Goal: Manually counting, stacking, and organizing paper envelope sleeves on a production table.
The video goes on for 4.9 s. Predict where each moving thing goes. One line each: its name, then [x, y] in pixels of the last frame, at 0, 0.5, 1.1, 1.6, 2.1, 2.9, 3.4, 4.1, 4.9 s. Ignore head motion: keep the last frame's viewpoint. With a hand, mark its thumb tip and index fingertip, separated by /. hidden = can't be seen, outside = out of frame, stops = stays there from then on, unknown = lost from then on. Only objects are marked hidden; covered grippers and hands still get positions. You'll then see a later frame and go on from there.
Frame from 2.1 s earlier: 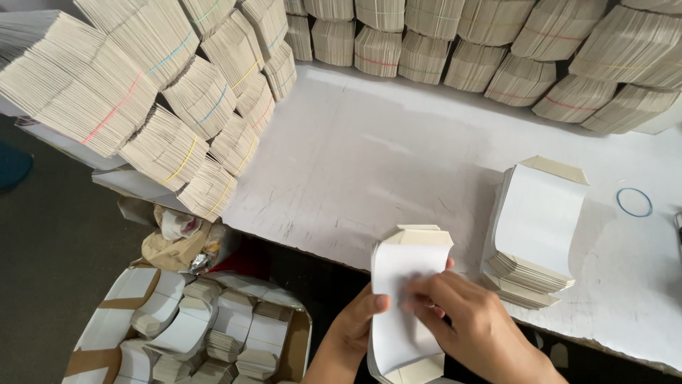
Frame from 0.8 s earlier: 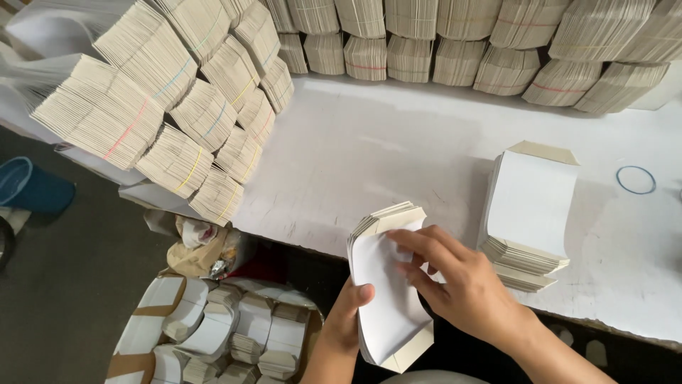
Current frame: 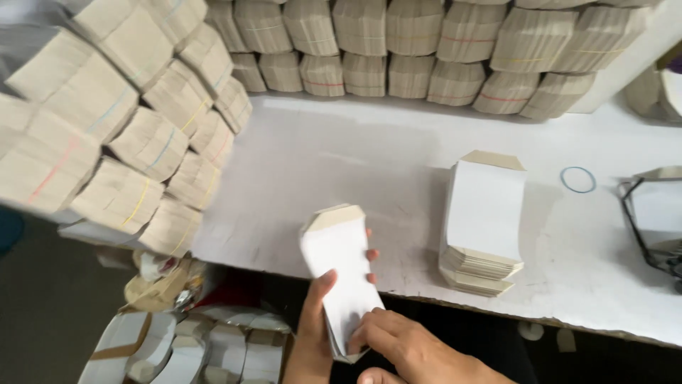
stack of white envelope sleeves: [341, 277] [425, 291] [376, 268] [401, 247] [398, 276] [379, 261] [429, 296] [391, 270] [418, 294]
left hand: [336, 278]/[358, 233] [426, 310]/[424, 275] [389, 270]/[387, 245] [379, 233]/[424, 222] [399, 297]/[421, 267] [350, 240]/[393, 219] [424, 299]/[454, 270] [385, 268]/[415, 245] unknown
right hand: [365, 374]/[368, 354] [432, 313]/[427, 276] [491, 270]/[492, 255] [414, 294]/[428, 277] [399, 220]/[390, 179] [475, 277]/[489, 256] [418, 256]/[445, 205] [425, 347]/[415, 318] [430, 228]/[447, 214]

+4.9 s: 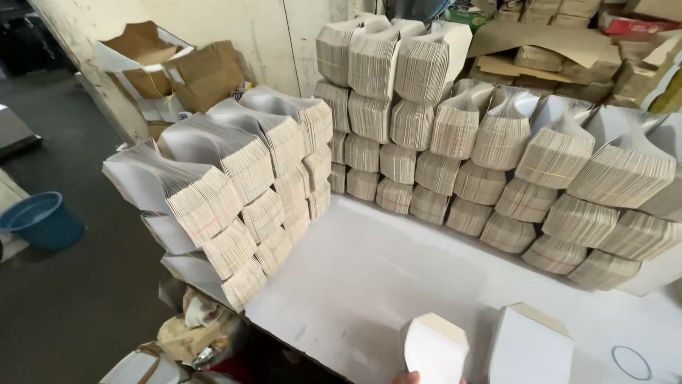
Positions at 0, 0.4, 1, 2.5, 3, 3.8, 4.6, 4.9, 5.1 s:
right hand: [472, 370]/[492, 362] outside outside outside outside outside outside outside outside

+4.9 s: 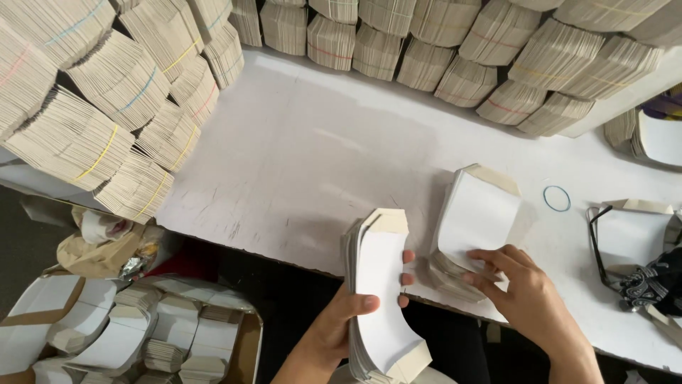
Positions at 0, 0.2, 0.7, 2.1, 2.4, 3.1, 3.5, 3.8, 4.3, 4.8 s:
stack of white envelope sleeves: [379, 297] [381, 293] [383, 286] [376, 302] [353, 233] [341, 299] [321, 228] [332, 243] [344, 272] [335, 252]
left hand: [375, 298]/[396, 246] [375, 294]/[397, 249] [365, 282]/[408, 261] [337, 282]/[374, 277] [306, 267]/[296, 240] [281, 297]/[318, 300] [284, 260]/[278, 223] [305, 259]/[291, 224] [314, 286]/[289, 271] [306, 273]/[286, 249]
right hand: [468, 274]/[475, 255] [462, 284]/[473, 275] [408, 343]/[405, 329] [374, 258]/[370, 235] [390, 197]/[404, 186] [362, 208]/[350, 247] [390, 218]/[382, 201] [393, 216]/[378, 202] [409, 199]/[380, 239] [407, 219]/[385, 225]

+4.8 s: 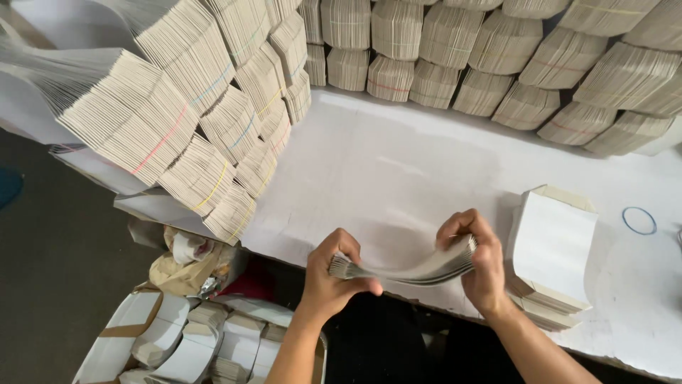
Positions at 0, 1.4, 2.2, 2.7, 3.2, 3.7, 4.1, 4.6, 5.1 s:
stack of white envelope sleeves: [405, 271] [390, 240] [392, 216] stops
stack of white envelope sleeves: hidden hidden [490, 296] [471, 287] [451, 287] [536, 339] [479, 296] [465, 298] [515, 323]
left hand: [379, 293]/[354, 269] [372, 269]/[363, 256] [478, 288]/[506, 284] [500, 303]/[472, 258] [444, 271]/[459, 259] [555, 368]/[515, 316] [495, 292]/[481, 263] [463, 283]/[473, 266] [527, 354]/[506, 301]
right hand: [479, 236]/[452, 243] [533, 261]/[527, 232] [492, 326]/[521, 310] [472, 375]/[481, 354] [531, 301]/[539, 286] [549, 284]/[592, 249] [497, 373]/[499, 349] [513, 342]/[530, 339] [552, 285]/[570, 257]

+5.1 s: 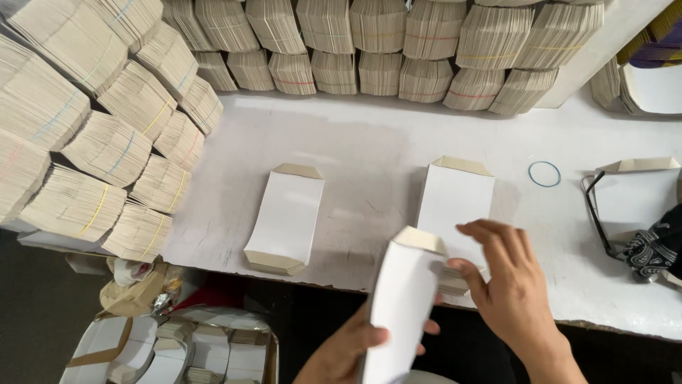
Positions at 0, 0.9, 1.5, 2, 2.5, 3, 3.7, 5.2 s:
stack of white envelope sleeves: [403, 307] [382, 295] [428, 321] [367, 287] [426, 308] [362, 279] [411, 310] [379, 253]
left hand: [391, 340]/[410, 284] [390, 358]/[377, 297] [409, 356]/[430, 289] [357, 303]/[382, 259] [410, 335]/[422, 290] [343, 283]/[372, 247] [401, 350]/[432, 293] [355, 245]/[402, 227]
right hand: [450, 263]/[467, 233] [399, 375]/[401, 339] [426, 298]/[467, 251] [448, 278]/[460, 267] [447, 256]/[475, 229] [439, 278]/[445, 260] [439, 250]/[463, 220] [459, 287]/[471, 278]

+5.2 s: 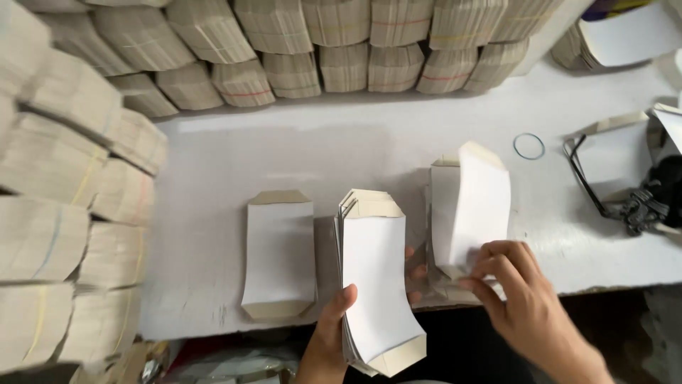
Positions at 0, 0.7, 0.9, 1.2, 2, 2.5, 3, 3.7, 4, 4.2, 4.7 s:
stack of white envelope sleeves: [377, 283] [414, 346] [386, 343] [380, 347] [369, 356] [409, 310] [365, 304] [380, 312] [365, 298] [419, 317] [353, 297]
left hand: [354, 286]/[391, 245] outside/[415, 306] [389, 370]/[386, 296] [379, 367]/[378, 293] [366, 380]/[379, 318] [408, 353]/[421, 299] [371, 318]/[368, 263] [394, 343]/[391, 280] [366, 314]/[371, 260] [435, 363]/[435, 298] [366, 319]/[358, 257]
right hand: [459, 293]/[469, 281] [467, 285]/[466, 258] [453, 281]/[455, 265] [462, 310]/[468, 298] [451, 288]/[453, 261] [425, 352]/[443, 321] [442, 280]/[450, 262] [446, 280]/[449, 248] [431, 336]/[449, 321] [440, 330]/[459, 292] [443, 295]/[455, 285]

